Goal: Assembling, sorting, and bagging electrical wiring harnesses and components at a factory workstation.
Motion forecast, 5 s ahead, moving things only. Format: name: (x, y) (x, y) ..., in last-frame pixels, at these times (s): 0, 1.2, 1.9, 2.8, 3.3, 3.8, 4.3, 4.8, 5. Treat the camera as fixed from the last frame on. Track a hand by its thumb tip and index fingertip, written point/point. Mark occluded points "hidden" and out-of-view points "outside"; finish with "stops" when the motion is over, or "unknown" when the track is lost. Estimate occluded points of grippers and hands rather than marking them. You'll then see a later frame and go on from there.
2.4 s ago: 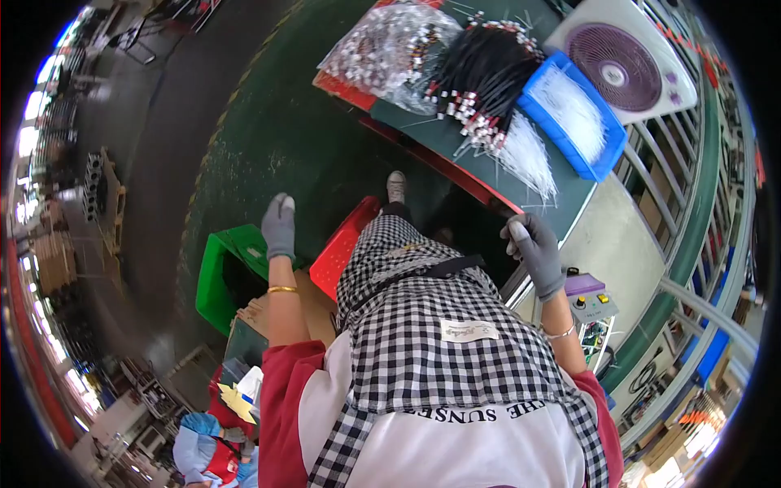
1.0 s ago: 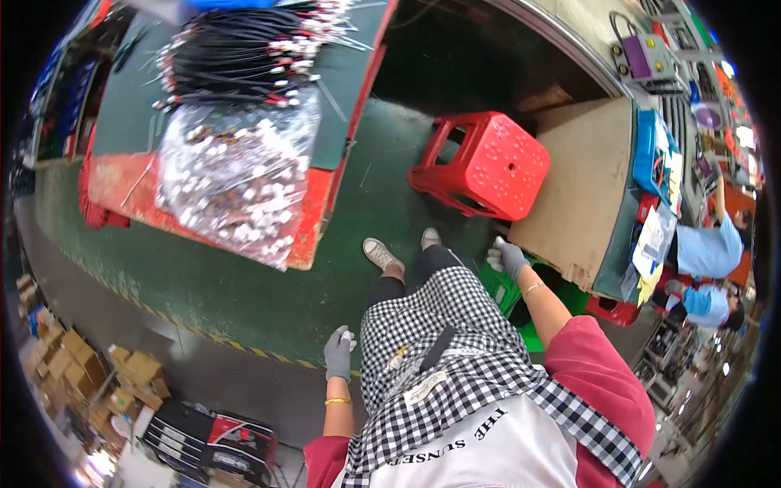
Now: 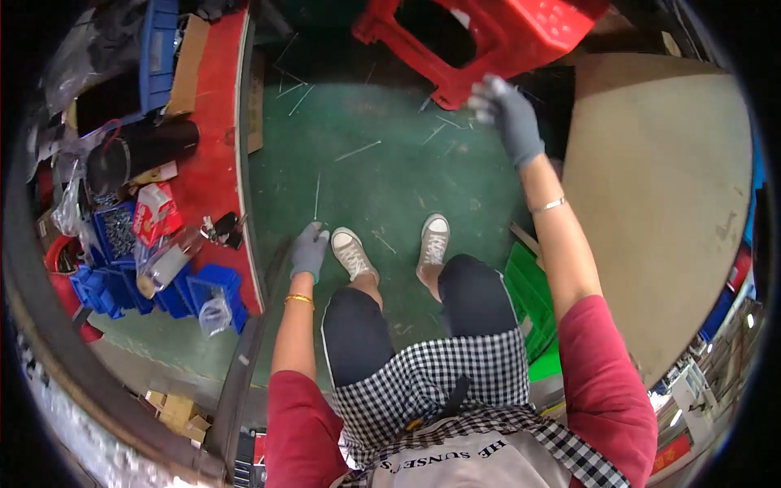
red plastic stool: (482, 34) (459, 25) stops
bunch of white zip ties: hidden (322, 198) (287, 159) (300, 200) (321, 203) (326, 197) (323, 196) (296, 213) (300, 207)
left hand: (327, 234)/(319, 223) (318, 205)/(304, 193) (298, 161)/(300, 155) (304, 197)/(312, 192) (323, 213)/(314, 204) (319, 204)/(317, 206) (336, 199)/(342, 197) (297, 210)/(305, 210) (307, 205)/(314, 204)
right hand: (497, 81)/(484, 78) (310, 93)/(307, 73) (303, 129)/(301, 122) (286, 57)/(281, 46) (309, 74)/(313, 70) (382, 169)/(383, 163) (343, 203)/(348, 206) (332, 192)/(331, 189) (341, 188)/(340, 186)

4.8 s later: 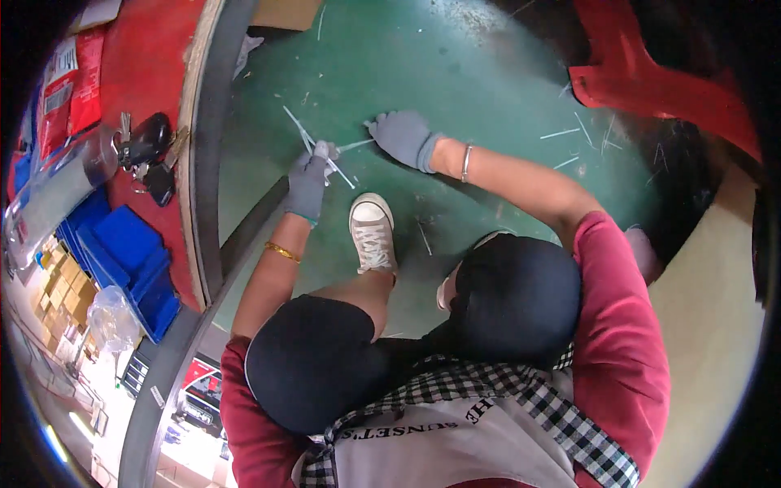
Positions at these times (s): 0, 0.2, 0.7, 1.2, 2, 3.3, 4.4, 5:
red plastic stool: (653, 73) (653, 73) (653, 73) (653, 73) (653, 73) hidden hidden (551, 165)
bunch of white zip ties: (317, 146) (327, 141) (327, 141) (338, 149) (357, 119) hidden hidden outside
left hand: (320, 142)/(332, 148) (338, 142)/(348, 145) (341, 143)/(349, 144) (350, 138)/(361, 135) (373, 119)/(383, 107) unknown
right hand: (381, 137)/(380, 133) (396, 138)/(396, 135) (411, 202)/(411, 198) (387, 156)/(388, 156) (365, 106)/(369, 105) (597, 158)/(524, 143) (630, 168)/(629, 173) (639, 71)/(615, 55)

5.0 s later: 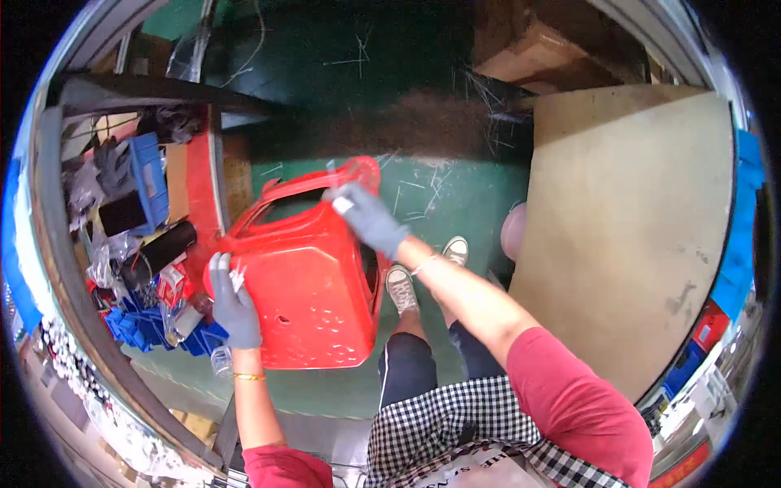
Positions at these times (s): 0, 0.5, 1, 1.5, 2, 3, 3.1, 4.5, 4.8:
red plastic stool: (305, 271) (300, 293) (303, 307) stops
bunch of white zip ties: (236, 278) (278, 291) (251, 219) (210, 226) (206, 220) (239, 196) (242, 199) (215, 200) (255, 166)
left hand: (233, 277)/(226, 255) (265, 286)/(261, 275) (255, 220)/(242, 214) (219, 198)/(239, 193) (218, 193)/(235, 191) (248, 176)/(261, 175) (249, 180)/(260, 177) (212, 190)/(232, 182) (265, 167)/(277, 159)
right hand: (337, 203)/(336, 195) (362, 250)/(365, 250) (277, 201)/(284, 209) (376, 59)/(386, 58) (360, 66)/(365, 62) (271, 203)/(269, 190) (271, 201)/(268, 189) (300, 156)/(305, 157) (291, 138)/(295, 138)

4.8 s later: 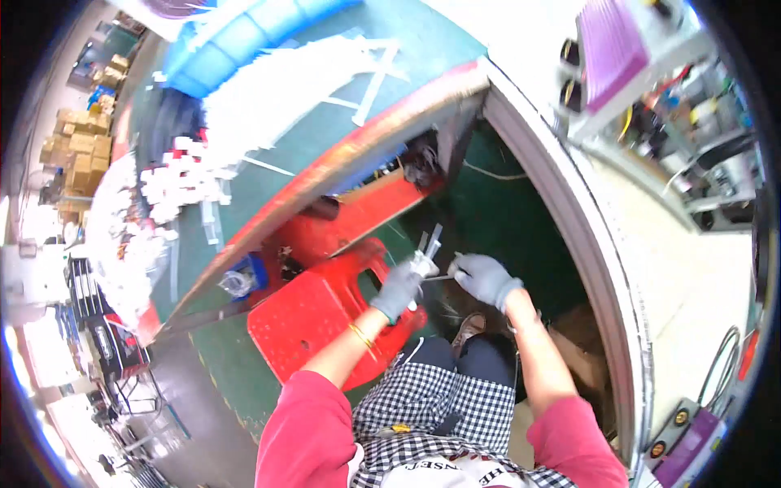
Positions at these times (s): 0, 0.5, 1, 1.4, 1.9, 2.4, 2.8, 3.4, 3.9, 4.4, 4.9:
bunch of white zip ties: (423, 256) (427, 339) (196, 276) (221, 19) hidden hidden hidden hidden hidden hidden hidden
bunch of white zip ties: hidden hidden hidden hidden hidden hidden hidden hidden (145, 161) (139, 168) (144, 72)
left hand: (429, 268)/(435, 269) (434, 359)/(445, 365) (186, 226)/(229, 224) (258, 5)/outside (278, 50)/(280, 15) (253, 8)/outside (185, 52)/(187, 40) (127, 207)/(117, 199) (148, 214)/(142, 212) (140, 209)/(136, 207) (142, 210)/(138, 209)
right hand: (455, 272)/(455, 271) (471, 334)/(464, 317) (456, 345)/(453, 329) (428, 209)/(426, 206) (386, 79)/(382, 82) (397, 6)/(399, 9) (470, 4)/(469, 4) outside (158, 141)/(152, 135) (147, 164)/(154, 150) (150, 74)/(161, 69)

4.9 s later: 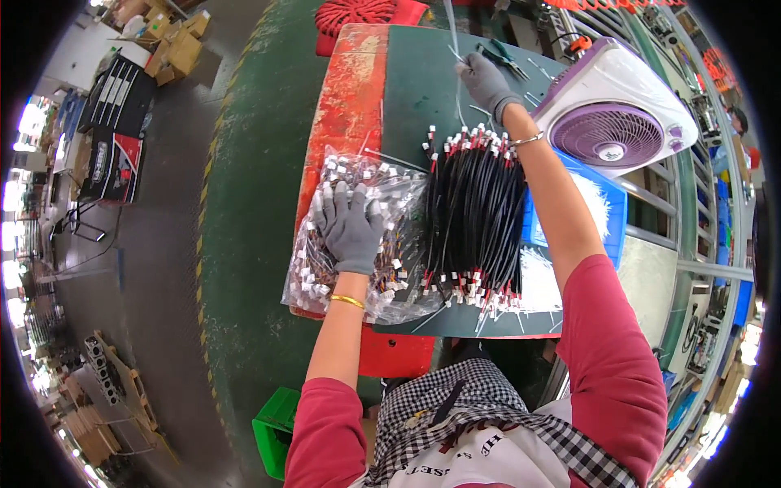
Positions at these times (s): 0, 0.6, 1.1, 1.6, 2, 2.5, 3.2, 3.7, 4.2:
bunch of white zip ties: (458, 59) (464, 98) (493, 71) (554, 225) (593, 248) (594, 358) (567, 453) (558, 481) (550, 484)
left hand: (375, 204)/(360, 188) (373, 203)/(358, 188) (372, 202)/(356, 187) (404, 127)/(406, 117) (412, 117)/(411, 109) (559, 346)/(559, 333) (600, 434)/(601, 431) (584, 447)/(581, 445) (545, 420)/(547, 420)
right hand: (457, 65)/(463, 68) (457, 113)/(471, 112) (493, 63)/(493, 86) (563, 199)/(544, 205) (600, 227)/(584, 237) (590, 356)/(576, 354) (551, 458)/(549, 453) (554, 479)/(550, 475) (546, 483)/(543, 481)

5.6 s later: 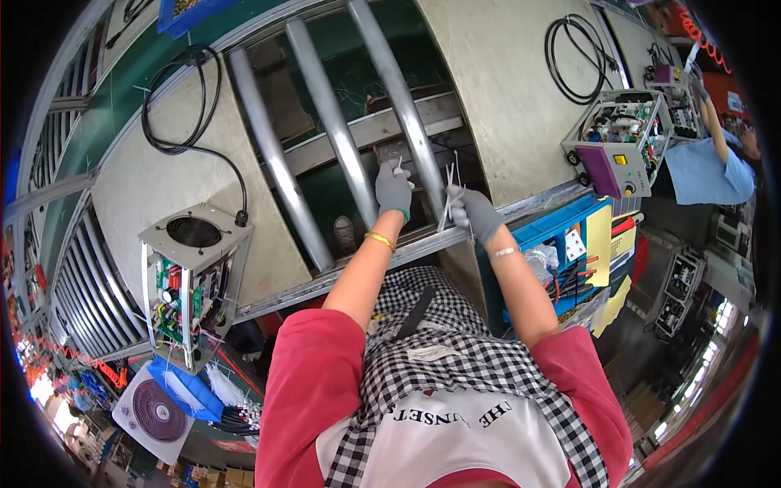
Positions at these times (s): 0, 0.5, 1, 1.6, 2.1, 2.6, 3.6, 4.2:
open purple-front welding machine with cord: (195, 281) (195, 281) (195, 281) (213, 263) (268, 256) (404, 204) (427, 152) (427, 152)
left hand: (397, 169)/(400, 163) (392, 146)/(389, 137) (273, 275)/(261, 261) (170, 336)/(168, 320) (233, 324)/(210, 305) (317, 310)/(298, 264) (208, 275)/(188, 270) (222, 302)/(200, 299)
right hand: (454, 186)/(458, 198) (444, 172)/(444, 169) (465, 153)/(456, 154) (268, 196)/(264, 183) (318, 179)/(318, 153) (517, 108)/(499, 109) (233, 122)/(231, 128) (264, 113)/(272, 110)

